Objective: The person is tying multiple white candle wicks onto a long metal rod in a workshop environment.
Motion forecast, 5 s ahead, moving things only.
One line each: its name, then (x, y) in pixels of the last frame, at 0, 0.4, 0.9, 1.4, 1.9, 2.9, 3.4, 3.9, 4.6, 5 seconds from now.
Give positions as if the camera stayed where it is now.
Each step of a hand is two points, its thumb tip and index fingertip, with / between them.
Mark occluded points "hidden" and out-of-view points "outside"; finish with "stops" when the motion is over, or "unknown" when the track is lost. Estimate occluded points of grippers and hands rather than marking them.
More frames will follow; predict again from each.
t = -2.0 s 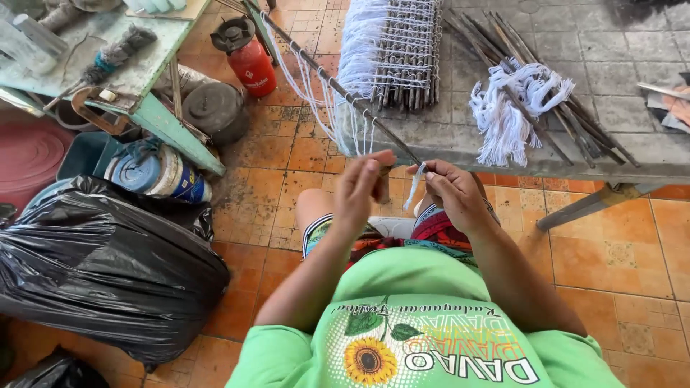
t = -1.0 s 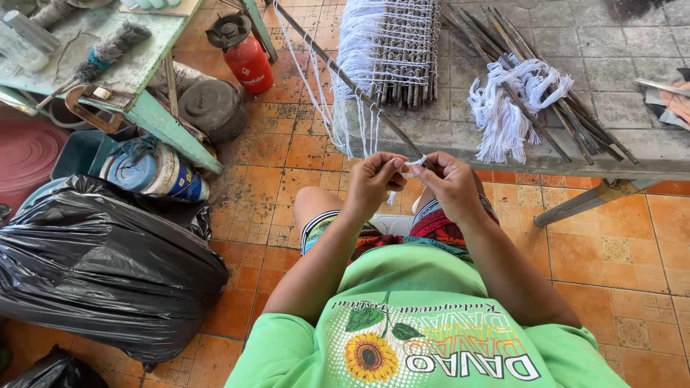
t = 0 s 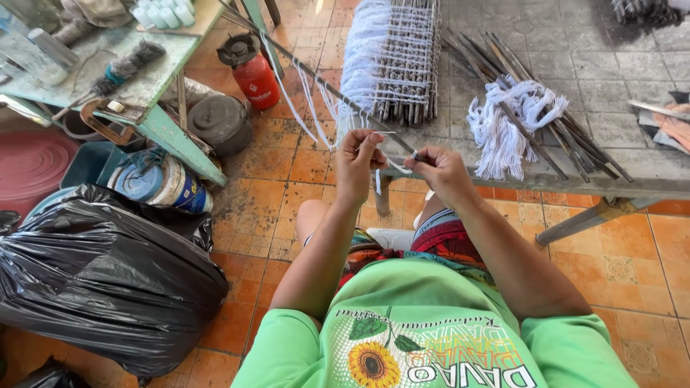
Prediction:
metal rod with spaced white wicks: (321, 82) (325, 86) (342, 72) (332, 96) (335, 92) (328, 98) (314, 114) (348, 107) (328, 75) (374, 30)
left hand: (376, 138)/(379, 138) (361, 137)/(362, 140) (356, 203)/(360, 200) (409, 162)/(410, 154) (378, 169)/(385, 166) (395, 157)/(398, 156) (393, 179)/(397, 179) (398, 211)/(400, 210) (347, 118)/(344, 124) (378, 61)/(375, 66)
right hand: (407, 160)/(410, 164) (409, 166)/(413, 169) (424, 153)/(426, 158) (412, 158)/(413, 162) (419, 156)/(420, 163) (410, 163)/(413, 166) (415, 151)/(405, 159) (425, 152)/(415, 128) (387, 182)/(390, 159) (393, 208)/(391, 205)

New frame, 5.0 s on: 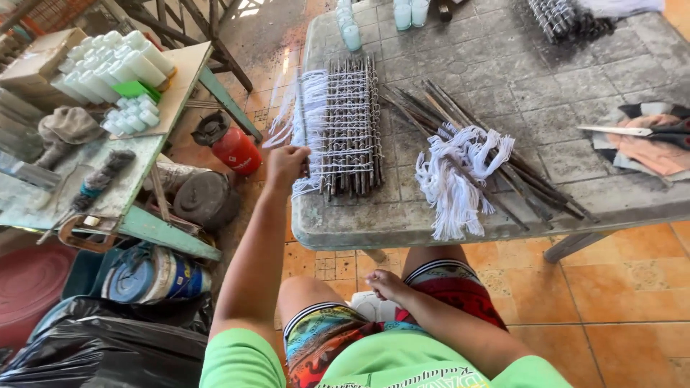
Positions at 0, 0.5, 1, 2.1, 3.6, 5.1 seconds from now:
metal rod with spaced white wicks: (302, 121) (346, 120) (345, 125) (328, 142) stops
metal rod with bunch of white wicks: hidden hidden (460, 119) (471, 114) (306, 252) (300, 187)
left hand: (310, 152)/(309, 155) (358, 163)/(356, 164) (373, 169)/(364, 172) (360, 225)/(365, 226) (322, 275)/(328, 280) (361, 281)/(361, 275)
right hand: (367, 281)/(366, 276) (363, 277)/(363, 275) (365, 276)/(365, 275) (520, 195)/(519, 186) (402, 287)/(400, 279) (361, 270)/(363, 270)

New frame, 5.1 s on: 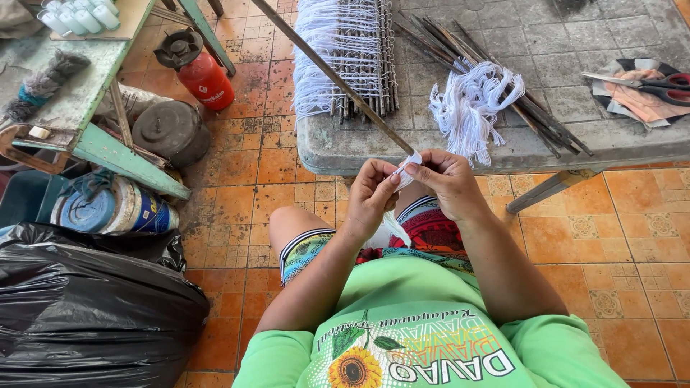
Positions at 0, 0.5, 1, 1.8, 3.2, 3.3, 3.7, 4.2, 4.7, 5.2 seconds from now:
metal rod with bunch of white wicks: (336, 80) (334, 77) (290, 119) (338, 150) (295, 120) (280, 115) (312, 148) (333, 149) (333, 143) (296, 128)
left hand: (398, 178)/(397, 173) (397, 176)/(395, 173) (322, 147)/(321, 147) (266, 124)/(268, 129) (385, 198)/(384, 178) (396, 199)/(391, 173) (296, 145)/(305, 152) (279, 138)/(284, 140) (284, 143)/(288, 139) (354, 187)/(357, 185)
right hand: (406, 161)/(406, 163) (404, 166)/(407, 168) (403, 186)/(405, 188) (424, 208)/(423, 210) (399, 193)/(403, 194) (393, 192)/(396, 193) (409, 199)/(410, 201) (419, 197)/(421, 199) (423, 193)/(423, 195) (412, 181)/(410, 159)

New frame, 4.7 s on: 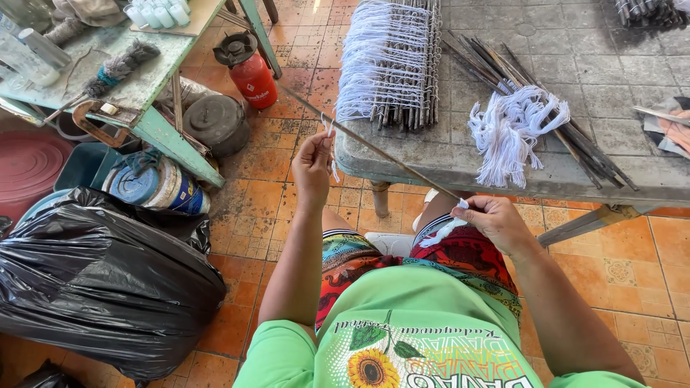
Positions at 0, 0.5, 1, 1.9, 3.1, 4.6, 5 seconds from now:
metal rod with bunch of white wicks: (372, 148) (341, 130) (308, 98) (355, 142) (311, 106) (327, 90) (333, 129)
left hand: (326, 143)/(330, 139) (385, 193)/(388, 192) (426, 193)/(427, 180) (306, 135)/(309, 139) (407, 185)/(419, 180) (415, 190)/(416, 188) (382, 170)/(387, 173)
right hand: (454, 207)/(454, 209) (445, 192)/(445, 171) (441, 171)/(432, 176) (446, 204)/(446, 209) (425, 186)/(420, 178) (426, 186)/(429, 188) (431, 208)/(436, 211)

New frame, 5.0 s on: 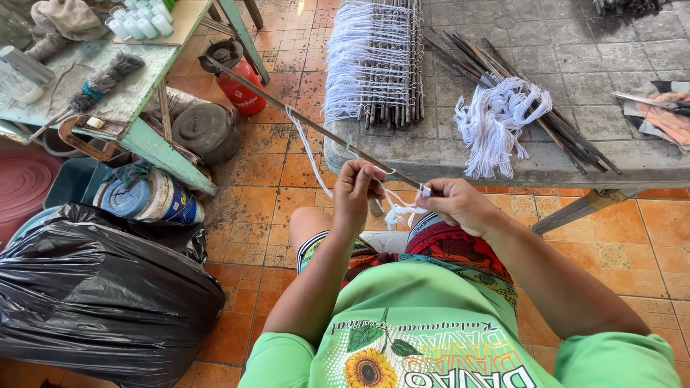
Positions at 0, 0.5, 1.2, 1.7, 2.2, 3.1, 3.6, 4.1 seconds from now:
metal rod with bunch of white wicks: (318, 128) (347, 148) (351, 146) (343, 167) (347, 184) (351, 185) (350, 184) (365, 164)
left hand: (369, 167)/(374, 169) (367, 177)/(368, 176) (354, 225)/(355, 218) (296, 171)/(288, 161) (283, 171)/(288, 173) (297, 175)/(305, 176) (288, 171)/(290, 174) (242, 252)/(293, 236)
right hand: (419, 201)/(423, 204) (439, 218)/(445, 218) (463, 218)/(462, 219) (454, 231)/(458, 234) (459, 240)/(467, 242) (460, 240)/(467, 245) (460, 242)/(470, 246) (469, 233)/(476, 235)

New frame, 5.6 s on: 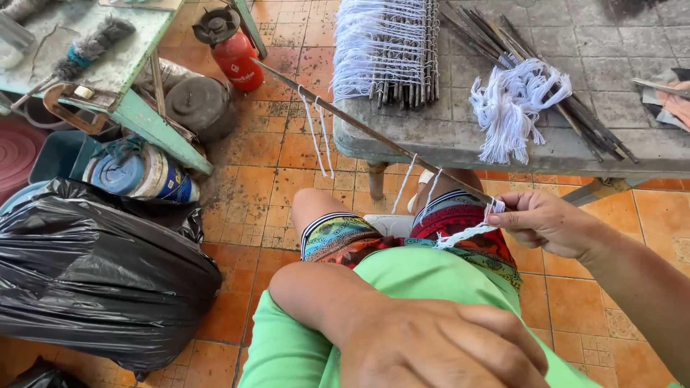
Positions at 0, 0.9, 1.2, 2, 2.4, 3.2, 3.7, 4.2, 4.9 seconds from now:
metal rod with bunch of white wicks: (377, 136) (379, 142) (376, 145) (366, 142) (373, 158) (383, 155) (381, 154) (375, 146) (350, 121)
left hand: (428, 374)/(499, 372) (353, 143)/(361, 141) (339, 142)/(346, 140) (420, 214)/(422, 182) (339, 155)/(346, 157) (322, 152)/(322, 126) (330, 160)/(336, 134) (348, 172)/(349, 137) (417, 183)/(419, 177)
right hand: (492, 219)/(492, 223) (497, 225)/(501, 227) (493, 224)/(497, 227) (479, 222)/(481, 223) (480, 229)/(486, 231) (483, 227)/(491, 229) (480, 225)/(487, 227) (475, 221)/(480, 223) (445, 193)/(448, 200)

